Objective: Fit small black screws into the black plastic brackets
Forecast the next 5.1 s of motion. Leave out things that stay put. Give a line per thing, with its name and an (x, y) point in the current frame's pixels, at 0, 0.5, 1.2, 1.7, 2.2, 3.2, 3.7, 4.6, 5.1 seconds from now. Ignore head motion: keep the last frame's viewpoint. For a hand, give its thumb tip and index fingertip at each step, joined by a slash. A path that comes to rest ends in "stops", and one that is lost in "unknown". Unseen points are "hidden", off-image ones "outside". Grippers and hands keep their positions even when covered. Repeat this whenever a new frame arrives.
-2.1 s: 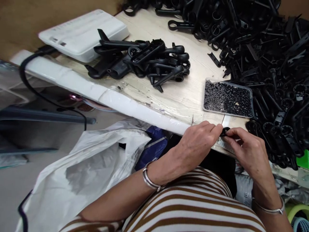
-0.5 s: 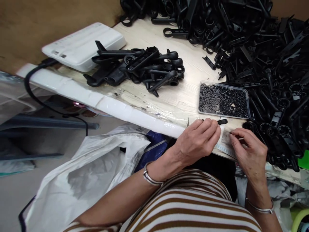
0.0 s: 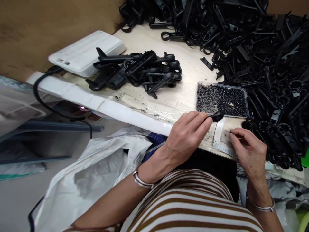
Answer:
black plastic bracket with ring end: (215, 117) (200, 119) (197, 120) (197, 120) (197, 120) (197, 120) (197, 120) (199, 121) (205, 122)
left hand: (206, 126)/(211, 122) (208, 129)/(208, 133) (226, 146)/(228, 145) (223, 145)/(227, 143) (221, 146)/(226, 143) (223, 146)/(227, 143) (222, 146)/(225, 144) (194, 123)/(197, 126) (200, 122)/(204, 122)
right hand: (232, 135)/(230, 134) (227, 137)/(227, 134) (228, 144)/(230, 143) (227, 145)/(225, 145) (228, 147)/(224, 146) (227, 146)/(224, 145) (226, 149)/(222, 146) (225, 142)/(223, 144) (226, 141)/(224, 144)

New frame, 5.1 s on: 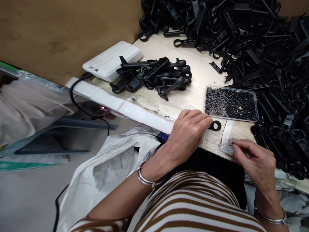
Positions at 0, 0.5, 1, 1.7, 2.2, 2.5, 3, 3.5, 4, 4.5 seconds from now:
black plastic bracket with ring end: (213, 125) (216, 125) (218, 126) (218, 125) (216, 125) (217, 125) (226, 133) stops
left hand: (209, 124)/(212, 125) (212, 121)/(215, 125) (212, 121)/(215, 126) (213, 121)/(216, 125) (211, 125)/(215, 123) (211, 128)/(216, 126) (218, 137)/(223, 132) (218, 136)/(223, 134) stops
right hand: (234, 145)/(232, 147) (234, 145)/(232, 147) (233, 145)/(231, 147) (232, 145)/(230, 146) (237, 145)/(234, 147) (241, 144)/(238, 146) (236, 141)/(232, 142) (229, 138)/(225, 140) (231, 135)/(226, 137) (230, 134)/(230, 141)

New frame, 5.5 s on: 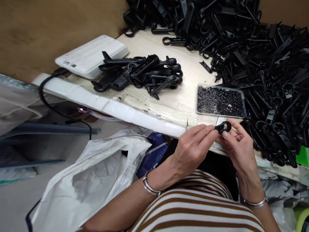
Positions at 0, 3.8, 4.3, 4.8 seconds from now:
black plastic bracket with ring end: hidden (135, 64) (134, 62) (144, 55)
left hand: (213, 136)/(219, 134) (133, 69)/(136, 64) (128, 66)/(140, 58) (135, 58)/(150, 38)

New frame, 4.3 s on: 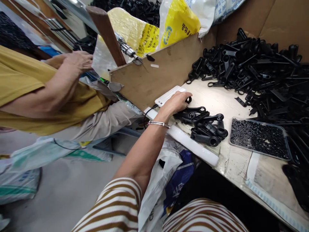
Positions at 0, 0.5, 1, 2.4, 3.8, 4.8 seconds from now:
black plastic bracket with ring end: (188, 99) (197, 98) (207, 115) (239, 154) (244, 157) (244, 157)
left hand: (185, 103)/(192, 97) (193, 102)/(203, 90) (203, 115)/(211, 111) (248, 172)/(246, 170) (245, 136)/(244, 144) (256, 136)/(259, 140)

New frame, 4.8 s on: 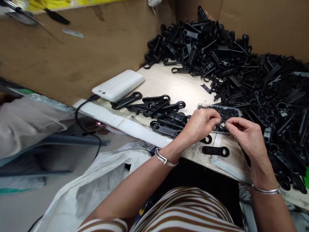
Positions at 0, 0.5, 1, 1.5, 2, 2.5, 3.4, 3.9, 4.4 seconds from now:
small black screw: hidden hidden (218, 115) (217, 117) (220, 123) (226, 129) (224, 135) (226, 137) (226, 138)
left hand: (218, 119)/(220, 123) (217, 118)/(217, 125) (215, 116)/(216, 122) (214, 115)/(211, 123) (219, 121)/(220, 123) (224, 126)/(223, 127) (225, 136)/(225, 136) (226, 138)/(227, 140) (226, 139)/(227, 140)
right hand: (227, 125)/(225, 125) (220, 117)/(219, 117) (216, 115)/(217, 116) (216, 117)/(216, 118) (220, 123)/(220, 123) (228, 131)/(228, 128) (224, 136)/(225, 136) (227, 140)/(224, 137) (225, 142)/(225, 140)

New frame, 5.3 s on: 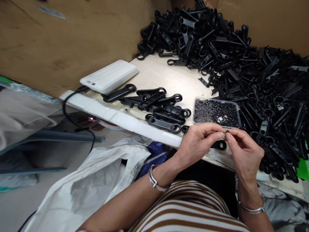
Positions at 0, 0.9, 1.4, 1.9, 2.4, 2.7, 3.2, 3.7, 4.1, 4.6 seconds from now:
small black screw: (225, 133) (224, 136) (223, 136) (224, 137) (225, 139) (230, 150) hidden hidden hidden hidden
left hand: (226, 133)/(229, 134) (222, 136)/(226, 137) (220, 136)/(224, 139) (222, 138)/(226, 141) (220, 142)/(223, 141) (210, 147)/(210, 147) (210, 152)/(210, 155) (209, 154)/(210, 157) stops
right hand: (227, 134)/(227, 132) (226, 138)/(223, 137) (226, 140)/(222, 137) (226, 141)/(223, 138) (228, 141)/(226, 143) (233, 152)/(231, 154) (229, 151)/(226, 153) (224, 152)/(222, 152) (222, 151)/(219, 153) (224, 150)/(221, 153)

